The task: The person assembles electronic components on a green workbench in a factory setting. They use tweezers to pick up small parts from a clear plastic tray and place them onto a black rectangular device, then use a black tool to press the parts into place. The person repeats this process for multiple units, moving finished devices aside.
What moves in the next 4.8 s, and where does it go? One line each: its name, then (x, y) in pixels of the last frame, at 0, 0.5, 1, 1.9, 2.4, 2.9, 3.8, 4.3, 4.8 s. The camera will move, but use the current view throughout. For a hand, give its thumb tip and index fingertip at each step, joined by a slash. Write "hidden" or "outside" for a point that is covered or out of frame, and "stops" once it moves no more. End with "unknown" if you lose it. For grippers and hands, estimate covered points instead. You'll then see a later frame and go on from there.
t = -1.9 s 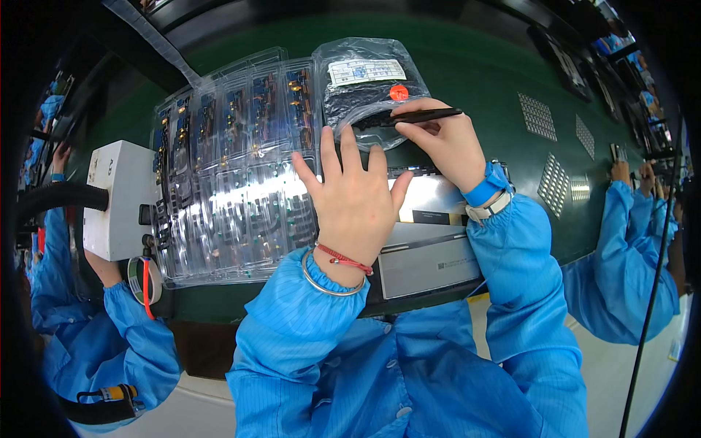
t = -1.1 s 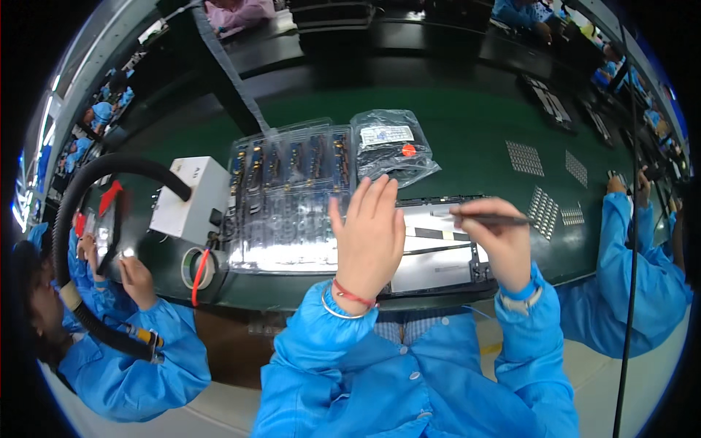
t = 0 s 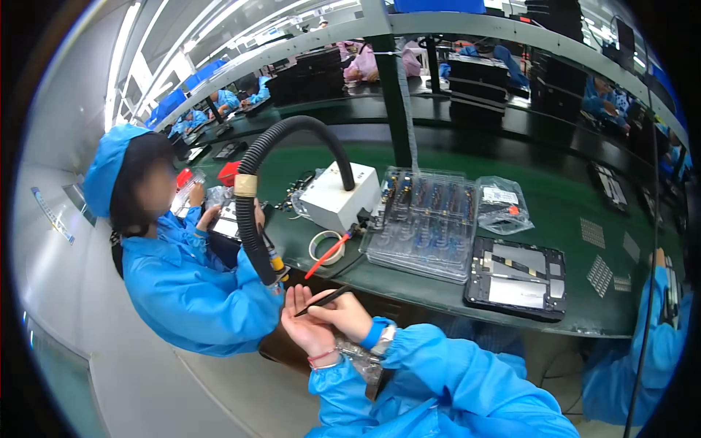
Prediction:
black tweezers: (324, 300) (299, 304) (297, 297) (552, 223) (539, 244) (543, 242) (560, 226) (600, 272) (573, 342)
tiny black part: (296, 315) (277, 318) hidden hidden hidden hidden hidden hidden hidden
left hand: (283, 310)/(290, 288) (267, 312)/(271, 297) (265, 312)/(270, 297) (507, 231)/(509, 228) (508, 249)/(512, 246) (507, 254)/(513, 240) (453, 276)/(448, 255) (426, 199)/(427, 188) (404, 190)/(408, 187)
right hand: (312, 311)/(309, 305) (286, 312)/(284, 308) (283, 312)/(281, 307) (539, 228)/(538, 223) (528, 250)/(527, 245) (530, 249)/(529, 244) (551, 229)/(548, 231) (585, 268)/(584, 271) (560, 333)/(558, 336)

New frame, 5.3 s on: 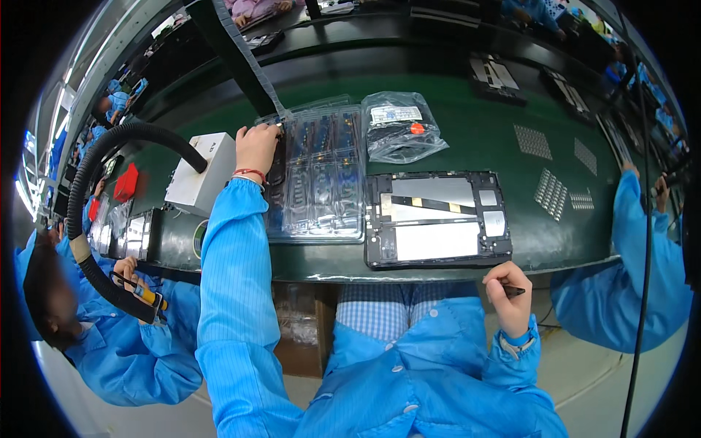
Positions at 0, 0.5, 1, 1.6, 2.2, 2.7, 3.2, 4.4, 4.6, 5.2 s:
black tweezers: (510, 290) (512, 282) (477, 283) (456, 309) (427, 317) (441, 308) (436, 321) (467, 332) (472, 336) (544, 236)
thin black flex cable: hidden hidden (428, 293) (440, 250) (429, 263) (413, 288) (408, 296) (422, 292) (425, 302) (433, 222)
left hand: (273, 139)/(275, 133) (253, 116)/(255, 93) (426, 344)/(443, 343) (415, 281)/(423, 270) (404, 284)/(414, 275) (250, 319)/(249, 318) (383, 271)/(383, 254) (312, 172)/(313, 165) (281, 138)/(281, 135) (362, 145)/(366, 126)
right hand: (489, 280)/(487, 283) (492, 270)/(482, 276) (433, 293)/(424, 278) (424, 293)/(425, 270) (416, 304)/(414, 285) (419, 314)/(404, 299) (408, 324)/(394, 310) (423, 304)/(427, 292) (433, 308)/(437, 295) (511, 215)/(511, 202)

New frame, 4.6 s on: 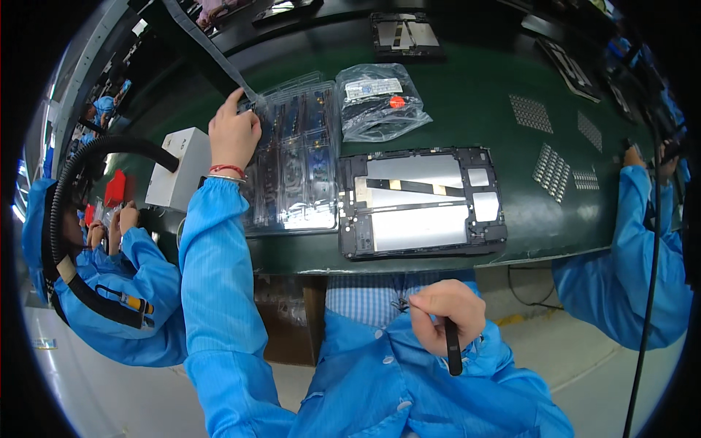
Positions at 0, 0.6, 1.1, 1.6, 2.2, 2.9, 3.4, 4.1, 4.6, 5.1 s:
black tweezers: (452, 343) (543, 230) (433, 180) (432, 194) (521, 146) (496, 153) (492, 156) (484, 146) (495, 140) (435, 168)
thin black flex cable: (401, 303) (414, 209) (418, 157) (427, 159) (439, 162) (449, 163) (449, 161) (451, 159) hidden hidden
left hand: (253, 125)/(253, 121) (331, 126)/(334, 105) (417, 165)/(411, 132) (413, 166)/(413, 133) (405, 165)/(421, 138) (397, 178)/(420, 151) (384, 181)/(415, 161) (409, 185)/(423, 179) (421, 177)/(435, 174) (414, 292)/(432, 271)
right hand: (411, 308)/(412, 297) (505, 203)/(504, 188) (432, 163)/(429, 154) (432, 173)/(427, 158) (485, 143)/(479, 131) (485, 159)/(487, 148) (484, 161)/(484, 153) (478, 161)/(477, 149) (483, 146)/(484, 135) (454, 166)/(428, 150)

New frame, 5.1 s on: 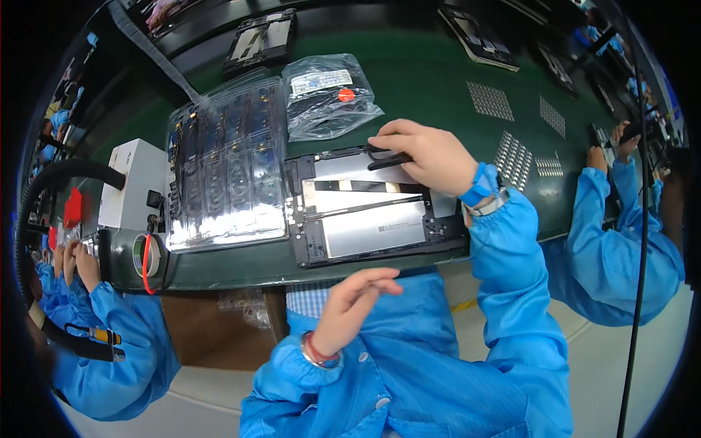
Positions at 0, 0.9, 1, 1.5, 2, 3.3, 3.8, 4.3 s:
black tweezers: (390, 162) (407, 173) (418, 180) hidden hidden (483, 219) hidden hidden
black tablet assembly with silver panels: (372, 205) (391, 225) (400, 223) (496, 181) (462, 177) (395, 195) (428, 168) (319, 1)
black rectangular mat: (291, 219) (291, 219) (291, 219) (291, 219) (291, 219) (291, 219) (337, 171) (269, 20)
left hand: (375, 293)/(393, 270) (402, 268)/(411, 249) (416, 267)/(423, 248) (468, 259)/(502, 211) (433, 262)/(481, 226) (333, 272)/(311, 243) (341, 249)/(322, 219) (428, 284)/(438, 281)
right hand: (410, 159)/(382, 143) (423, 177)/(394, 165) (434, 185)/(409, 167) (527, 90)/(523, 60) (551, 57)/(546, 42) (473, 220)/(476, 200) (517, 207)/(509, 200) (384, 16)/(394, 21)

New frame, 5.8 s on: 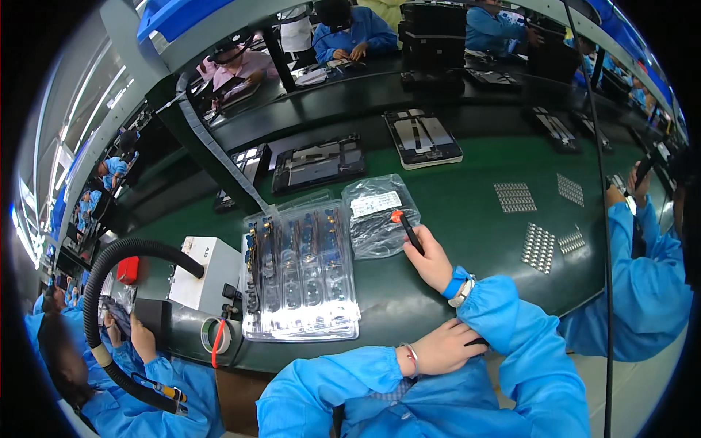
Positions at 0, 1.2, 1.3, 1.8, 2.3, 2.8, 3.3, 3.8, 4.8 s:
black tweezers: (412, 234) (369, 345) (371, 344) (387, 306) (385, 299) (379, 287) (397, 293) (393, 311) (391, 317)
left hand: (467, 358)/(486, 346) (464, 371)/(480, 360) stops
right hand: (404, 244)/(406, 239) (372, 332)/(349, 328) (373, 332)/(350, 328) (383, 301)/(366, 295) (384, 298)/(368, 289) (378, 292)/(365, 282) (400, 299)/(398, 292) (399, 309)/(395, 302) (396, 312)/(397, 306)

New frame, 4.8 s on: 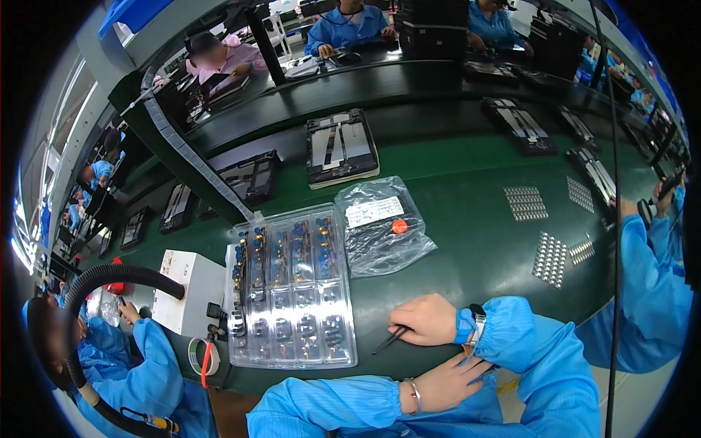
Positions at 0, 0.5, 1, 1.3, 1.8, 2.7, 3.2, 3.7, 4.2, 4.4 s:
black tweezers: (391, 338) (390, 339) (391, 339) (391, 339) (396, 338) (504, 172) hidden hidden hidden hidden
black tablet assembly with silver panels: (518, 125) (518, 125) (518, 125) (518, 125) (518, 125) (518, 125) (465, 115) (468, 110) (437, 121) (430, 177)
left hand: (467, 393)/(480, 381) (468, 392)/(479, 381) (467, 392)/(480, 381) (468, 391)/(479, 380) (471, 390)/(478, 380) (467, 391)/(467, 384) (474, 390)/(477, 383) (474, 388)/(477, 381) (476, 384)/(476, 379) (477, 358)/(474, 322)

